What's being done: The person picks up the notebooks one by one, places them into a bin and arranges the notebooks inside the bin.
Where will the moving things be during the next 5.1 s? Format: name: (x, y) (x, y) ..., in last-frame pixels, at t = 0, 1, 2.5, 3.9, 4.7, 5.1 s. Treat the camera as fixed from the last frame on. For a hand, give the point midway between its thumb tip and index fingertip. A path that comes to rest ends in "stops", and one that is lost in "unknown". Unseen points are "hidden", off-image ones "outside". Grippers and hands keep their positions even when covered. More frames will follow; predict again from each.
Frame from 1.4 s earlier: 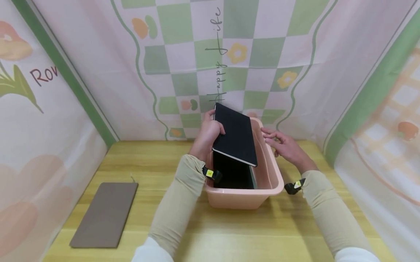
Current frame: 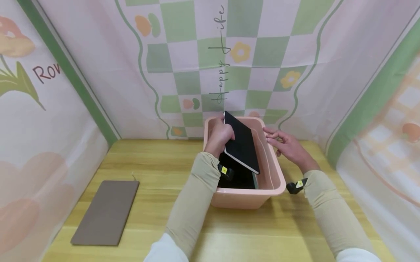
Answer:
black notebook: (241, 143) (240, 146) (239, 157) (237, 164) (232, 166) (232, 166)
left hand: (236, 125) (237, 128) (239, 136) (239, 138) (251, 126) (251, 120)

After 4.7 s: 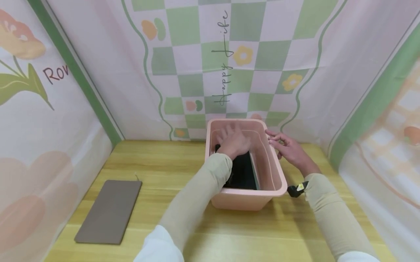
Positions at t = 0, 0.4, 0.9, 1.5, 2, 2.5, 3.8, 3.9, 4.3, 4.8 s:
left hand: (253, 127) (253, 121) (257, 120) unknown

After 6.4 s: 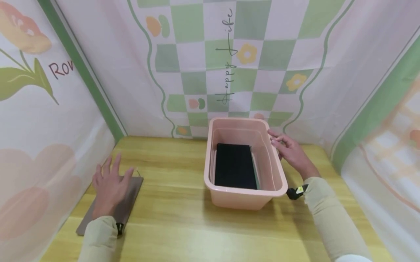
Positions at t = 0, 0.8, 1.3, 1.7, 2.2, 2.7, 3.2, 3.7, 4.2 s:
gray-brown notebook: (114, 206) (114, 206) (114, 207) (114, 207) (114, 205) (114, 205) (116, 198) stops
left hand: (134, 160) (127, 176) (123, 183) (120, 190) (118, 193) (117, 191) (118, 185) (115, 182) (114, 178)

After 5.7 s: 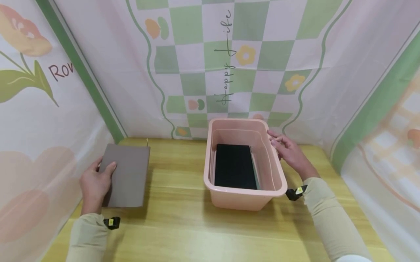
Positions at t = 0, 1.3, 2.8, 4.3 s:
gray-brown notebook: (125, 175) (144, 150) (182, 127) (209, 116)
left hand: (117, 159) (135, 132) (168, 109) (195, 99)

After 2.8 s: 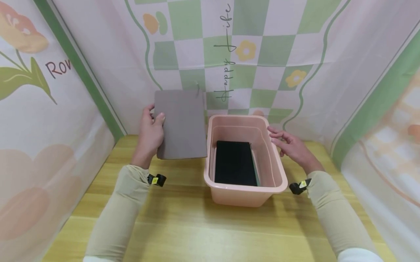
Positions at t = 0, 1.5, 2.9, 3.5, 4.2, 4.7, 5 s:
gray-brown notebook: (181, 124) (209, 114) (234, 125) (237, 132) (242, 137) (243, 142) (243, 144)
left hand: (167, 107) (195, 96) (221, 108) (226, 113) (231, 117) (233, 121) (234, 122)

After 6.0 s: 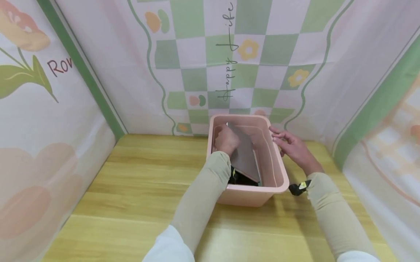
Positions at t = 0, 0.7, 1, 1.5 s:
gray-brown notebook: (242, 154) (242, 156) (242, 157) (241, 163)

